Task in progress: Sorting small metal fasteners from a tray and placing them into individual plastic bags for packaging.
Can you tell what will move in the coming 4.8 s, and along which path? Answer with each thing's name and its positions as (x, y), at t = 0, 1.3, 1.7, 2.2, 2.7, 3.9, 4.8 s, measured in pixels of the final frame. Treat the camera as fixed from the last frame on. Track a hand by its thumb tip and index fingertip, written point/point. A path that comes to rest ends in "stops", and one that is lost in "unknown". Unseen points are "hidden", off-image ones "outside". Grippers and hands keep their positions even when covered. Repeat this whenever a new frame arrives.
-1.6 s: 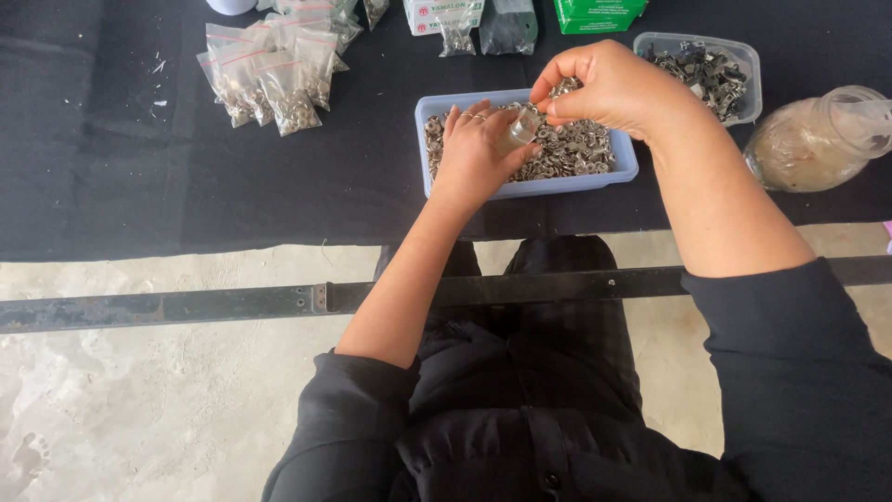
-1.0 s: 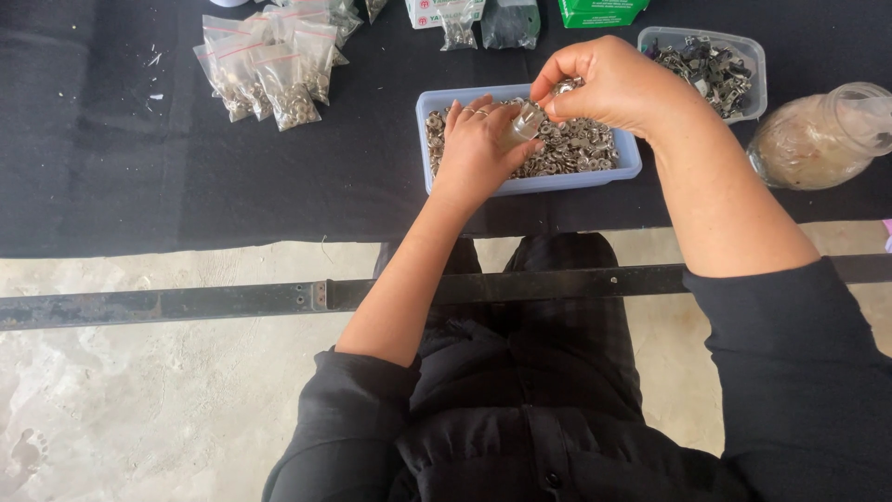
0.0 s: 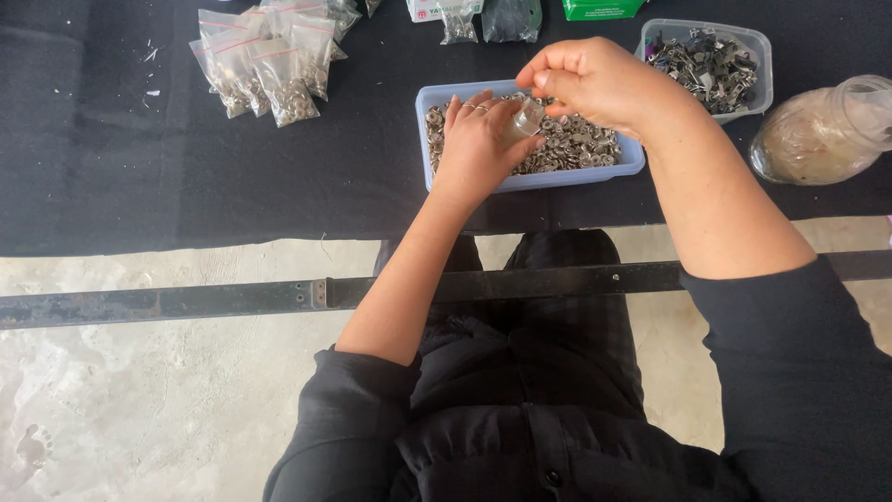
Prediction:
handful of silver metal fasteners: hidden hidden (577, 123) (582, 118) (583, 97) (541, 103) hidden
right hand: (534, 78)/(518, 87) (550, 163)/(541, 145) (578, 115)/(570, 111) (585, 121)/(571, 101) (571, 91)/(561, 83) (549, 108)/(529, 99) (530, 94)/(528, 105)

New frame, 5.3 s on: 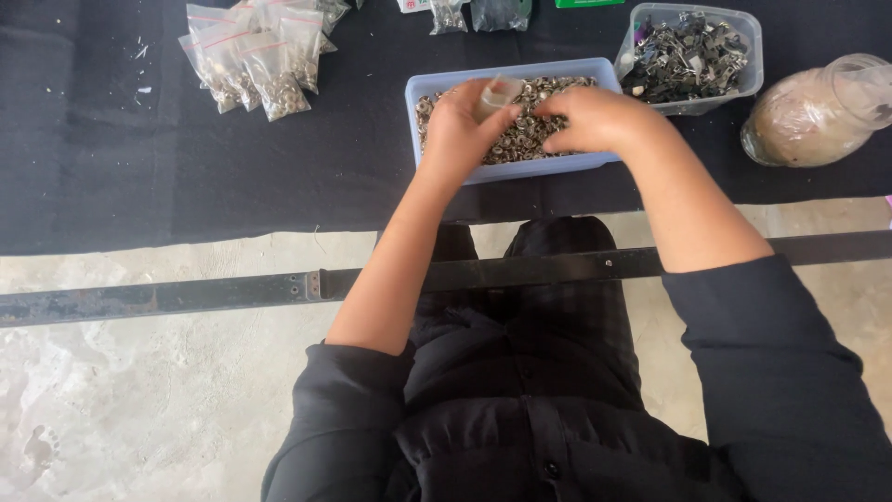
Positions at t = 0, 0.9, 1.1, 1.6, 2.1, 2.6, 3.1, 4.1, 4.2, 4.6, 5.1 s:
yellowish small zip bag: (495, 99) (476, 140) (487, 196) (494, 236) (334, 158) (234, 104) (229, 91) stops
left hand: (518, 109)/(504, 88) (445, 98)/(467, 78) (491, 170)/(486, 109) (507, 270)/(505, 253) (353, 183)/(360, 165) (243, 115)/(236, 99) (222, 125)/(205, 106) (325, 211)/(315, 188) (323, 211)/(316, 194) (323, 211)/(324, 198) (323, 215)/(326, 201)
right hand: (546, 149)/(535, 111) (526, 113)/(513, 102) (492, 177)/(493, 168) (507, 224)/(512, 223) (574, 195)/(581, 171) (629, 184)/(623, 176) (630, 182)/(621, 174) (652, 190)/(645, 187) (712, 155)/(701, 163) outside (770, 37)/(747, 50)

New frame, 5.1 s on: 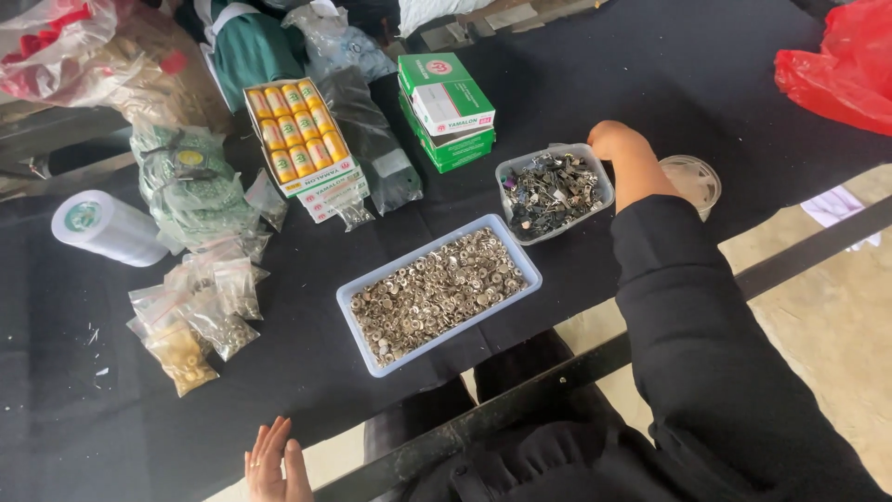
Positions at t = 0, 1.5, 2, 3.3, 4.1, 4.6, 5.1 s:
clear small zip bag: hidden (440, 333) (442, 343) (454, 361) (463, 416) (454, 425) (388, 385)
left hand: (291, 443)/(291, 423) (412, 334)/(429, 328) (411, 338)/(426, 338) (449, 362)/(439, 361) (491, 420)/(480, 374) (475, 449)/(476, 408) (415, 407)/(395, 353)
right hand: (605, 152)/(595, 160) (504, 354)/(471, 315) (475, 351)/(475, 363) (493, 356)/(486, 339) (485, 425)/(473, 411) (493, 411)/(471, 417) (439, 329)/(434, 304)

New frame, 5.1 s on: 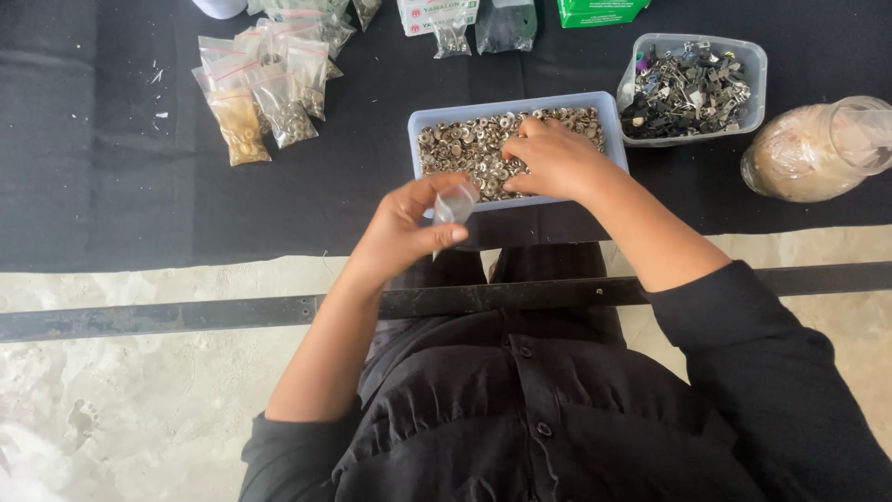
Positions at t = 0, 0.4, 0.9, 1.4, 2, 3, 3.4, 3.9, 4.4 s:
clear small zip bag: (450, 211) (485, 141) (490, 151) (501, 139) (507, 146) stops
handful of silver metal fasteners: hidden hidden (561, 153) (568, 127) (566, 106) (541, 117) (535, 125) (531, 129) hidden
left hand: (471, 241)/(467, 184) (511, 166)/(495, 117) (514, 178)/(495, 128) (533, 164)/(513, 112) (529, 167)/(516, 122) (528, 167)/(518, 123) stops
right hand: (506, 187)/(510, 161) (536, 182)/(521, 163) (554, 142)/(548, 134) (566, 139)/(553, 116) (559, 123)/(546, 113) (540, 132)/(519, 136) (539, 135)/(516, 142) (537, 136)/(513, 140) (548, 127)/(527, 134)

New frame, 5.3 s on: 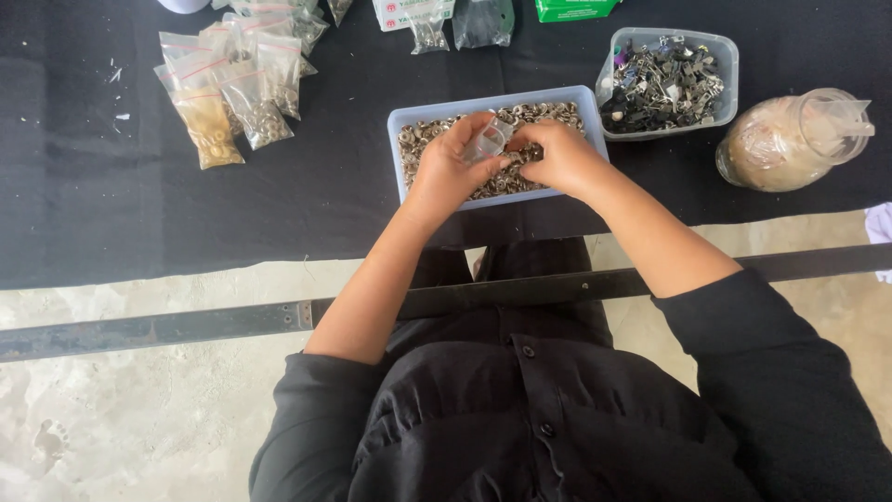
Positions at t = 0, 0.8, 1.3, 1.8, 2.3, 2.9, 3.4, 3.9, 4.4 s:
handful of silver metal fasteners: (527, 153) (544, 129) (532, 103) (529, 109) (529, 110) (525, 116) stops
right hand: (525, 170)/(511, 147) (541, 137)/(536, 116) (519, 124)/(507, 108) (517, 130)/(500, 120) (518, 132)/(504, 125) (516, 136)/(499, 130) (514, 137)/(495, 130) stops

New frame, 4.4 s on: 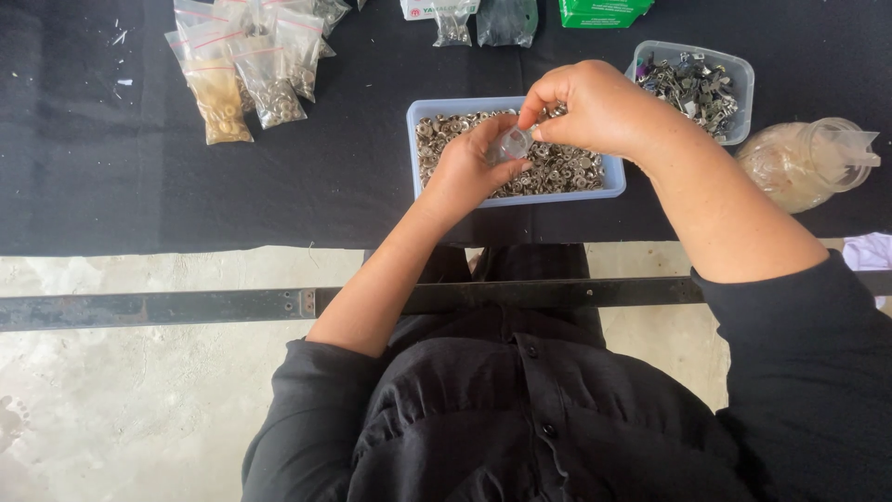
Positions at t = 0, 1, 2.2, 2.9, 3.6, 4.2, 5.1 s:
clear small zip bag: (509, 145) (510, 143) (503, 140) (464, 123) (501, 199) (375, 205) (262, 110)
left hand: (528, 167)/(519, 123) (527, 166)/(515, 118) (525, 167)/(507, 120) (449, 103)/(458, 80) (512, 202)/(514, 132) (379, 225)/(386, 212) (213, 92)/(166, 52)
right hand: (535, 136)/(525, 131) (526, 116)/(514, 119) (536, 182)/(526, 137) (551, 164)/(550, 149) (516, 182)/(524, 171) (564, 255)/(561, 241) (602, 251)/(601, 240)

